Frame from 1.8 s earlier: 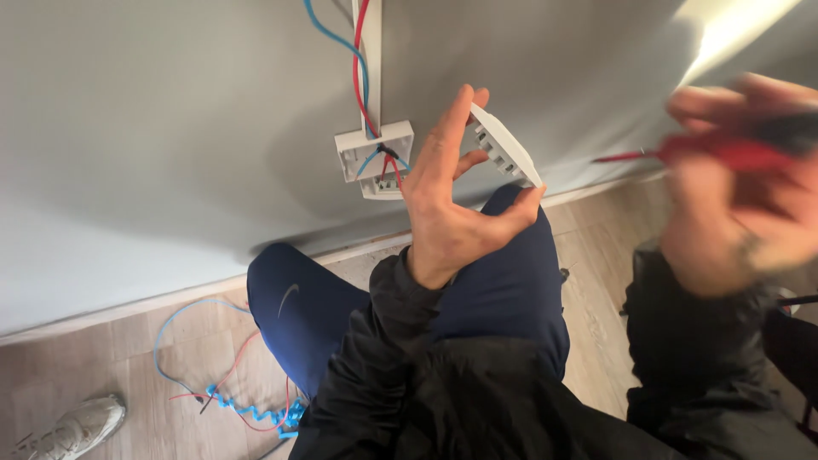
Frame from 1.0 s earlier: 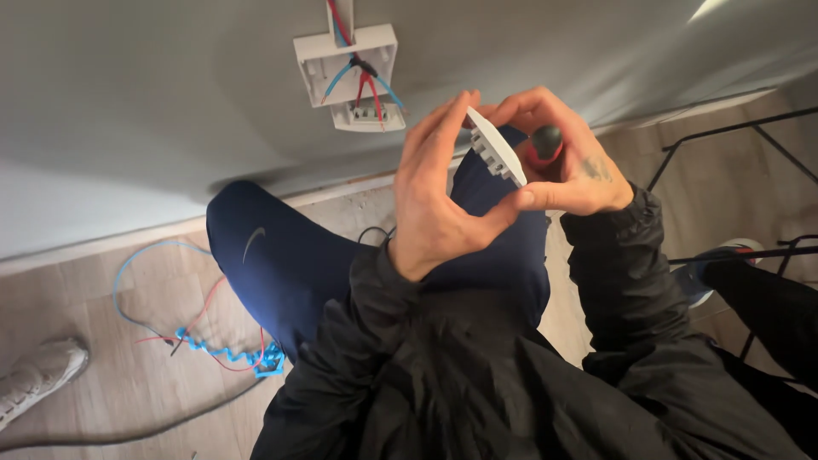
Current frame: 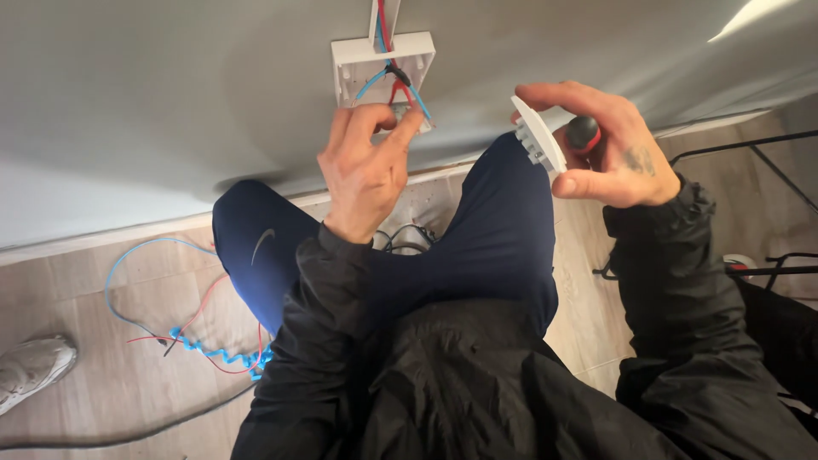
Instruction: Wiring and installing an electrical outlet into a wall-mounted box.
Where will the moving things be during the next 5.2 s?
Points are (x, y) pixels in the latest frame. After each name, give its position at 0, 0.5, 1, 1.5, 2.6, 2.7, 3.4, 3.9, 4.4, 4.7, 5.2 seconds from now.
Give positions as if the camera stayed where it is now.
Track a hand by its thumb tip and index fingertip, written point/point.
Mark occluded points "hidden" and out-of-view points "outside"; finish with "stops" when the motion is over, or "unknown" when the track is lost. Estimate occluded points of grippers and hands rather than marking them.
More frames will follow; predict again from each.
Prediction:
white outlet plate: (538, 135) (507, 187) (493, 279) (477, 293) stops
red screwdriver: (582, 135) (552, 186) (537, 275) (593, 228) (366, 183) (369, 182) (368, 188) (366, 184) (370, 186) (363, 195) (472, 242)
red and blue wires: (399, 79) (399, 79) (399, 79) (399, 79) (382, 106) (380, 108) (369, 109) (369, 108) (370, 108) (370, 111) (381, 110)
left hand: (400, 137)/(420, 108) (440, 202)/(442, 194) (463, 256)/(469, 233) (428, 248)/(432, 229) (395, 145)/(401, 141) (396, 149)/(404, 144) (392, 145)/(399, 141) (389, 144)/(395, 138) (390, 145)/(398, 139) (377, 151)/(384, 139) (472, 216)/(483, 197)
right hand: (554, 189)/(526, 93) (510, 236)/(508, 142) (535, 305)/(511, 240) (618, 240)/(631, 224) (409, 159)/(407, 152) (409, 165)/(406, 162) (411, 155)/(414, 150) (409, 159)/(419, 151) (417, 151)/(410, 169) (470, 176)/(454, 196) (466, 263)/(462, 247)

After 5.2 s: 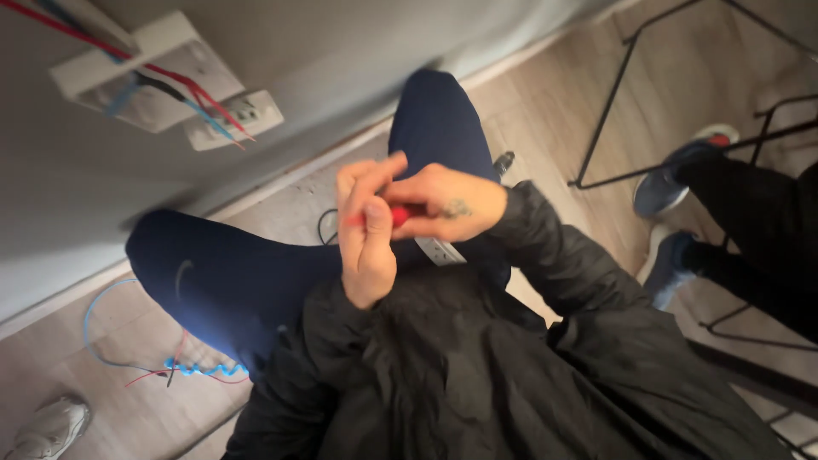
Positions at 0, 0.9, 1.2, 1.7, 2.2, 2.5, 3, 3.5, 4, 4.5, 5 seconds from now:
white outlet plate: (438, 250) (431, 218) (408, 211) (398, 194) (379, 204) (375, 208) (374, 207) (371, 212) (367, 213) stops
red screwdriver: (394, 216) (480, 196) (464, 184) (465, 225) (467, 261) (469, 265) (474, 248) (458, 227) (453, 222) stops
left hand: (370, 195)/(387, 163) (432, 266)/(394, 185) (432, 258)/(372, 169) (395, 248)/(349, 172) (383, 247)/(327, 196) (378, 251)/(322, 206) (375, 251)/(320, 210) (371, 248)/(321, 213) (369, 252)/(319, 217) (368, 252)/(319, 218) (360, 254)/(311, 204)
right hand: (399, 238)/(394, 220) (449, 224)/(444, 218) (434, 209)/(415, 208) (419, 205)/(409, 187) (399, 211)/(401, 210) (395, 212)/(402, 212) (392, 216)/(403, 202) (386, 216)/(396, 180) (385, 217)/(389, 174) (384, 217)/(390, 167) (383, 232)/(388, 173)

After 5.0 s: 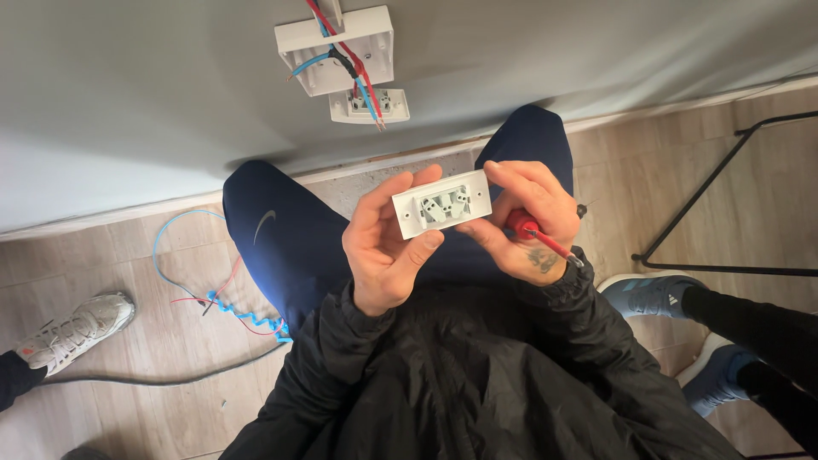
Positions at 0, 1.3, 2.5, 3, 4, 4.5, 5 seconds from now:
white outlet plate: (442, 204) (366, 176) (347, 187) (333, 197) (361, 188) (364, 182) (352, 195)
red screwdriver: (534, 231) (491, 194) (458, 155) (437, 140) (464, 135) (457, 137) (472, 124)
white outlet plate: (369, 106) (369, 106) (369, 106) (368, 119) (378, 144) (373, 143) (349, 129)
left hand: (437, 236)/(408, 175) (366, 203)/(329, 154) (358, 213)/(311, 172) (308, 209)/(299, 172) (338, 200)/(331, 180) (338, 192)/(339, 176) (327, 207)/(310, 159)
right hand: (461, 223)/(491, 167) (439, 183)/(437, 146) (410, 149)/(409, 131) (402, 140)/(402, 122) (415, 145)/(407, 118) (412, 145)/(404, 120) (416, 124)/(408, 103)

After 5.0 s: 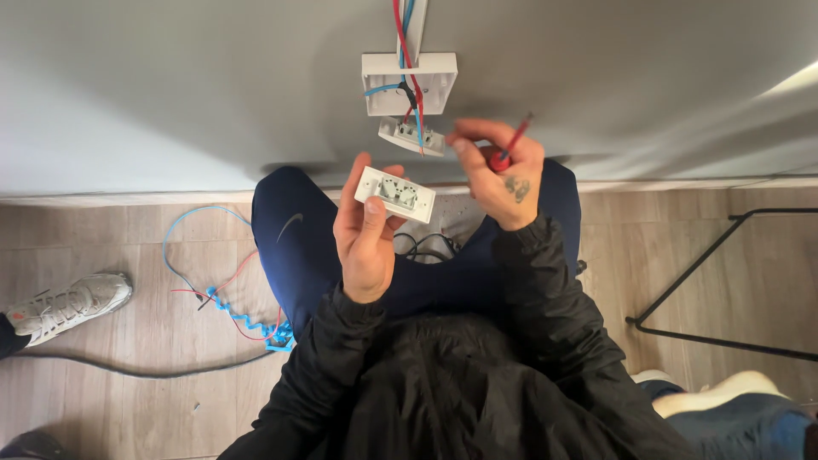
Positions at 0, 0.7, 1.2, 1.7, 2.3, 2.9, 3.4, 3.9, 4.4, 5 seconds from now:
white outlet plate: (395, 194) (402, 203) (398, 193) (405, 178) (409, 183) (404, 181) stops
red screwdriver: (506, 152) (493, 134) (483, 129) (469, 119) (464, 119) stops
left hand: (374, 199)/(365, 158) (372, 192)/(382, 156) (370, 189)/(374, 153) (386, 182)/(376, 151) (379, 167)/(411, 157) (383, 162)/(423, 157) (382, 161)/(423, 156) (380, 163)/(422, 156) (371, 169)/(401, 147) (367, 174)/(378, 154)
right hand: (460, 145)/(456, 128) (436, 148)/(445, 126) (429, 155)/(423, 140) (422, 154)/(426, 150) (420, 153)/(425, 152) (416, 153)/(418, 150) stops

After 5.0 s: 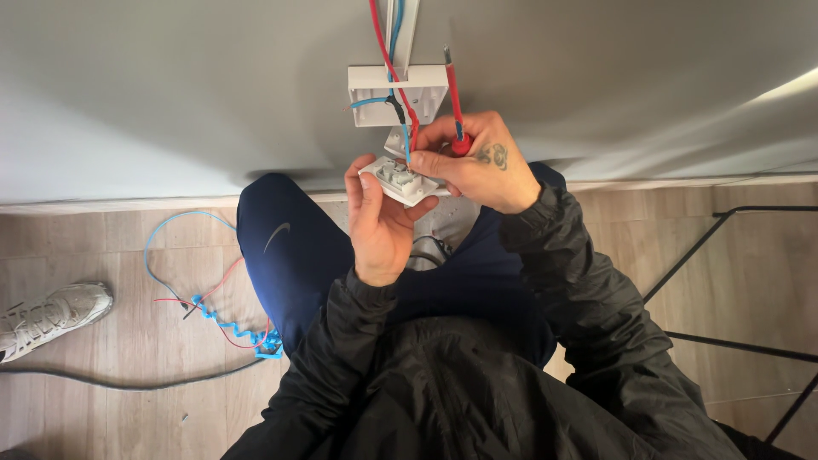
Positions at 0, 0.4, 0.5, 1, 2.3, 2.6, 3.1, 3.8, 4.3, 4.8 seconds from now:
white outlet plate: (400, 180) (400, 180) (400, 181) (399, 178) (396, 176) (408, 172) (417, 176) (432, 175) (434, 177) (427, 183)
red screwdriver: (459, 125) (455, 127) (457, 126) (451, 121) (534, 216) (465, 216) (434, 225) (453, 207) (466, 199) (470, 199)
left hand: (362, 177)/(372, 156) (361, 175)/(371, 155) (362, 175)/(372, 155) (368, 164)/(407, 159) (381, 157)/(419, 161) (386, 158)/(430, 159) (393, 178)/(428, 168) (412, 207)/(424, 142) (421, 196)/(443, 144) (422, 195)/(436, 154)
right hand: (415, 160)/(414, 155) (415, 156)/(414, 155) (415, 156)/(413, 155) (413, 156)/(413, 151) (531, 230)/(535, 193) (445, 214)/(455, 192) (431, 191)/(435, 183) (448, 190)/(443, 174) (455, 190)/(457, 172) (452, 192)/(461, 170)

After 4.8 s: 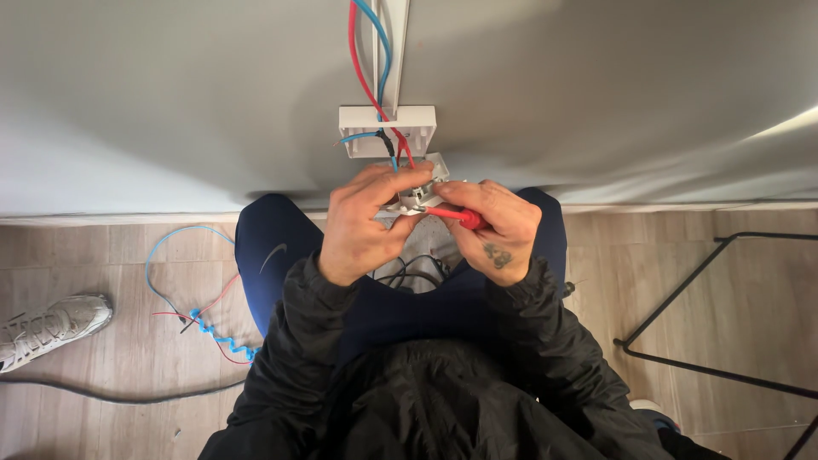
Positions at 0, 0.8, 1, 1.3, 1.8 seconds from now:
red screwdriver: (458, 216) (461, 206) (490, 224) (612, 224) (539, 189)
right hand: (441, 209)/(449, 188) (439, 208)/(448, 185) (486, 234)/(506, 193) (604, 233)/(642, 194) (539, 190)/(582, 150)

